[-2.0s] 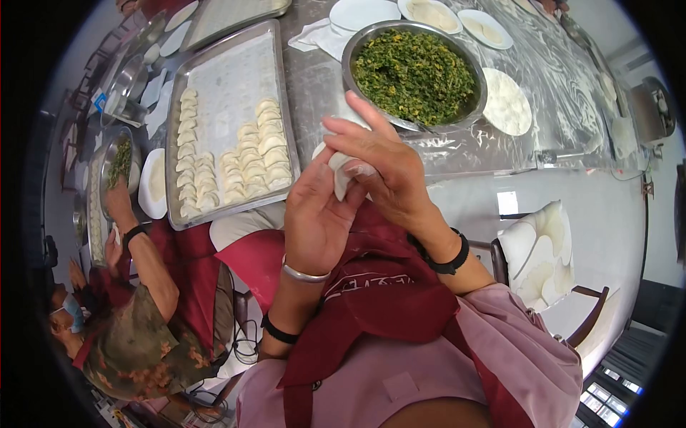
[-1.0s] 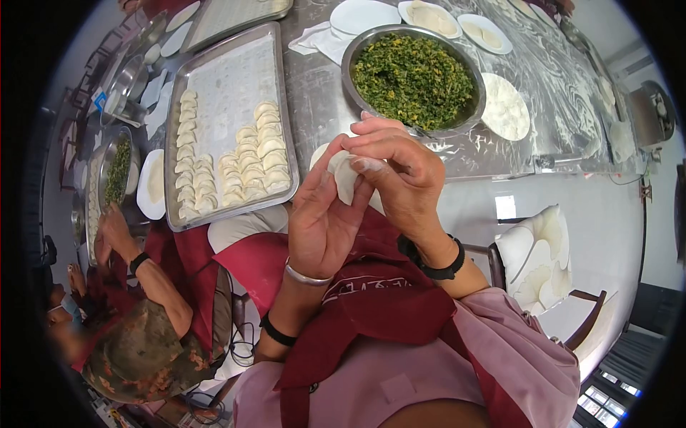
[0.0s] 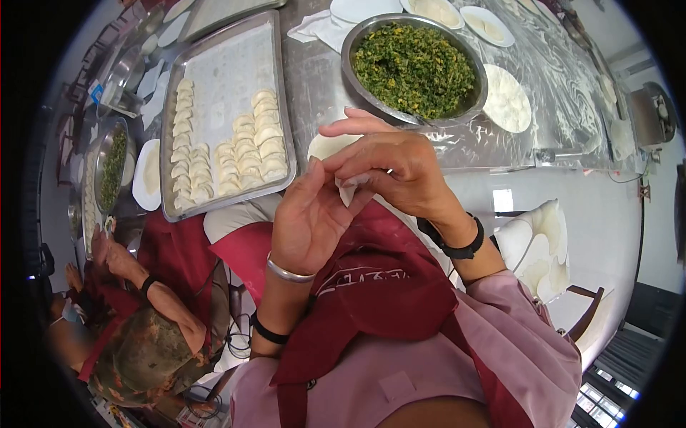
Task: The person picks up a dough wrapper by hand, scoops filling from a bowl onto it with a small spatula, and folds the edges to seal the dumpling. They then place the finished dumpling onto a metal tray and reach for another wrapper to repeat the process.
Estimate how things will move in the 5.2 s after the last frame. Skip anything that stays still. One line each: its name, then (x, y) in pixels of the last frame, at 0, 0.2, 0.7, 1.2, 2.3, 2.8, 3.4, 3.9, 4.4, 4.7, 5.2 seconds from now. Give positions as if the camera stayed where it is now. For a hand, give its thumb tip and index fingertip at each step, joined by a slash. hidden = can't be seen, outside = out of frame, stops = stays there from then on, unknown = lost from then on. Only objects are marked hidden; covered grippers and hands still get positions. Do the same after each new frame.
folded white dumpling: (347, 186) (346, 184) (346, 167) (347, 174) (348, 176) (342, 177) (344, 167) (339, 169) (335, 168) (310, 154) (204, 133)
left hand: (304, 159)/(346, 150) (304, 162)/(345, 151) (342, 173)/(338, 139) (343, 180)/(342, 148) (346, 183)/(340, 149) (346, 187)/(335, 149) (305, 173)/(337, 140) (298, 158)/(334, 135) (307, 152)/(340, 131) (305, 153)/(314, 129) (205, 134)/(203, 119)
right hand: (356, 180)/(345, 174) (351, 178)/(344, 173) (348, 164)/(347, 153) (345, 168)/(340, 156) (339, 180)/(327, 156) (337, 183)/(324, 152) (335, 172)/(324, 131) (331, 169)/(326, 124) (337, 164)/(326, 120) (357, 156)/(347, 122) (399, 172)/(392, 162)

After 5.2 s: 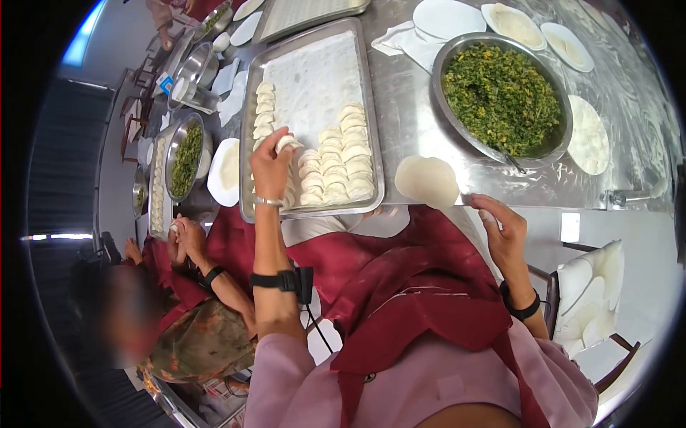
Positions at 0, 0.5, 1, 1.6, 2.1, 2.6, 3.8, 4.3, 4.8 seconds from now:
folded white dumpling: (288, 143) (306, 141) (311, 142) (306, 143) stops
left hand: (290, 146)/(287, 130) (305, 144)/(310, 130) (304, 144)/(314, 130) (234, 189)/(231, 176) (285, 265)/(282, 255) (290, 279)/(285, 271) (327, 280)/(326, 270) (347, 272)/(348, 262) (401, 246)/(406, 236)
right hand: (483, 212)/(478, 201) (478, 215)/(473, 206) (473, 218)/(467, 207) (462, 244)/(457, 235) (427, 275)/(419, 269) (428, 286)/(421, 280) (466, 270)/(459, 259) (464, 246)/(457, 236) (451, 207)/(450, 188)

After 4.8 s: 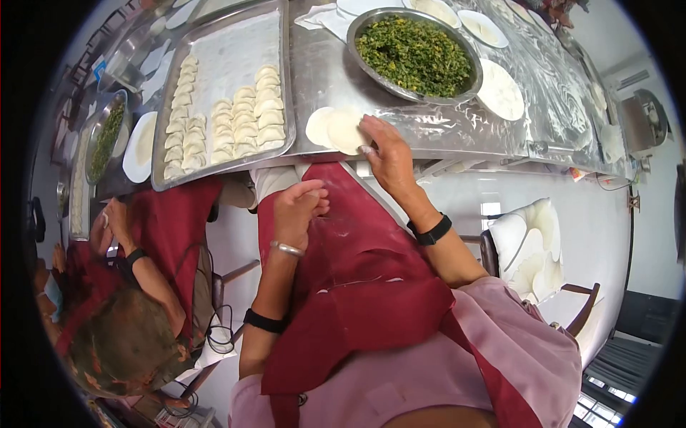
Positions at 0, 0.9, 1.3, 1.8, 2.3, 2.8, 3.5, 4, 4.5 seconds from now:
round dough wrapper: (346, 131) (345, 134) (348, 130) (343, 120) (343, 123) (362, 113) (352, 142) (361, 159) (366, 162)
left hand: (316, 192)/(321, 183) (346, 155)/(349, 157) (348, 138)/(349, 142) (345, 131)/(343, 134) (345, 135)/(341, 136) (340, 145)/(342, 152) (333, 130)/(348, 119) (364, 156)/(368, 138) (379, 162)/(384, 150)
right hand: (366, 147)/(363, 124) (358, 136)/(349, 121) (362, 132)/(356, 118) (352, 126)/(350, 116) (353, 115)/(350, 114) (375, 99)/(368, 103) (364, 122)/(361, 126) (368, 143)/(359, 137) (457, 104)/(461, 71)

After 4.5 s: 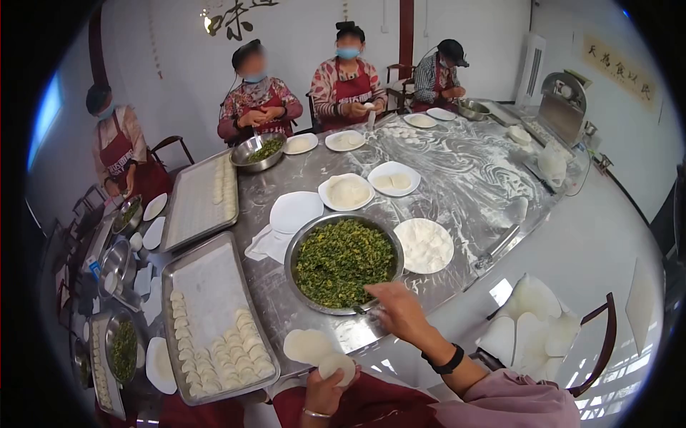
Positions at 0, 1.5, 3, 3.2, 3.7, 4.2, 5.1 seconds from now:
round dough wrapper: (337, 369) (332, 346) (330, 353) (330, 354) (329, 354) (315, 343) (316, 280)
small metal spatula: (358, 309) (367, 305) (360, 299) (363, 297) (345, 277) (339, 275) (339, 273)
left hand: (342, 372)/(344, 360) (333, 347)/(333, 335) (330, 351)/(331, 341) (330, 353)/(331, 341) (330, 352)/(330, 340) (312, 339)/(314, 330) (294, 269)/(310, 261)
right hand: (378, 309)/(369, 287) (363, 299)/(362, 293) (356, 293)/(355, 290) (360, 287)/(359, 283) (342, 272)/(341, 272) (347, 268)/(343, 268) (358, 277)/(353, 270)

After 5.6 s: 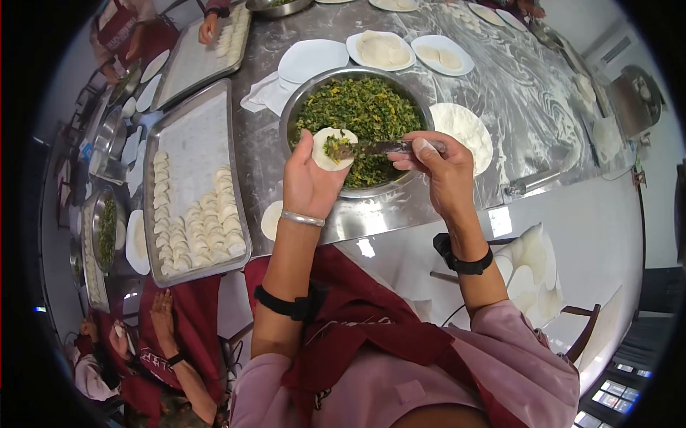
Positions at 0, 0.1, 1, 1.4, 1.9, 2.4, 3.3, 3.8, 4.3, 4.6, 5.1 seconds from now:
round dough wrapper: (333, 149) (338, 151) (320, 171) (317, 176) (328, 213) (330, 309) (280, 354) (277, 355) (278, 356) (280, 363) (328, 392)
small metal spatula: (383, 148) (385, 150) (377, 154) (396, 177) hidden hidden hidden hidden hidden hidden hidden
left hand: (304, 130)/(330, 120) (307, 133)/(334, 123) (292, 158)/(314, 143) (287, 165)/(315, 155) (304, 199)/(333, 187) (305, 291)/(327, 273) (254, 356)/(269, 343) (252, 357)/(266, 345) (253, 359)/(265, 347) (255, 366)/(269, 354) (308, 401)/(331, 375)
right hand: (417, 140)/(407, 136) (415, 139)/(406, 137) (410, 150)/(402, 147) (399, 174)/(398, 167) (354, 236)/(342, 218) (354, 325)/(345, 323) (415, 410)/(413, 409) (412, 414)/(410, 410) (415, 410)/(413, 406) (414, 408)/(410, 402) (395, 419)/(397, 423)

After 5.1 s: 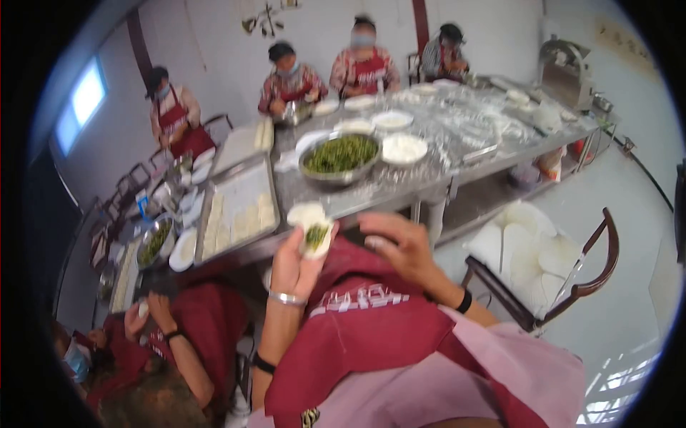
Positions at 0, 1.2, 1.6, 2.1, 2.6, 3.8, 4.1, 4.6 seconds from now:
round dough wrapper: (315, 238) (325, 236) (316, 225) (321, 225) (323, 229) (326, 239) (328, 243) (327, 250)
left hand: (297, 223)/(317, 214) (334, 234)/(337, 222) (310, 227)/(309, 211) (318, 230)/(314, 214) (322, 233)/(320, 216) (329, 239)/(330, 222) (330, 240)/(333, 223) (334, 249)/(330, 222)
right hand: (371, 242)/(366, 226) (337, 230)/(334, 219) (336, 226)/(334, 212) (335, 229)/(330, 218) (340, 229)/(335, 217) (339, 242)/(331, 225) (340, 242)/(335, 234) (338, 251)/(329, 242)

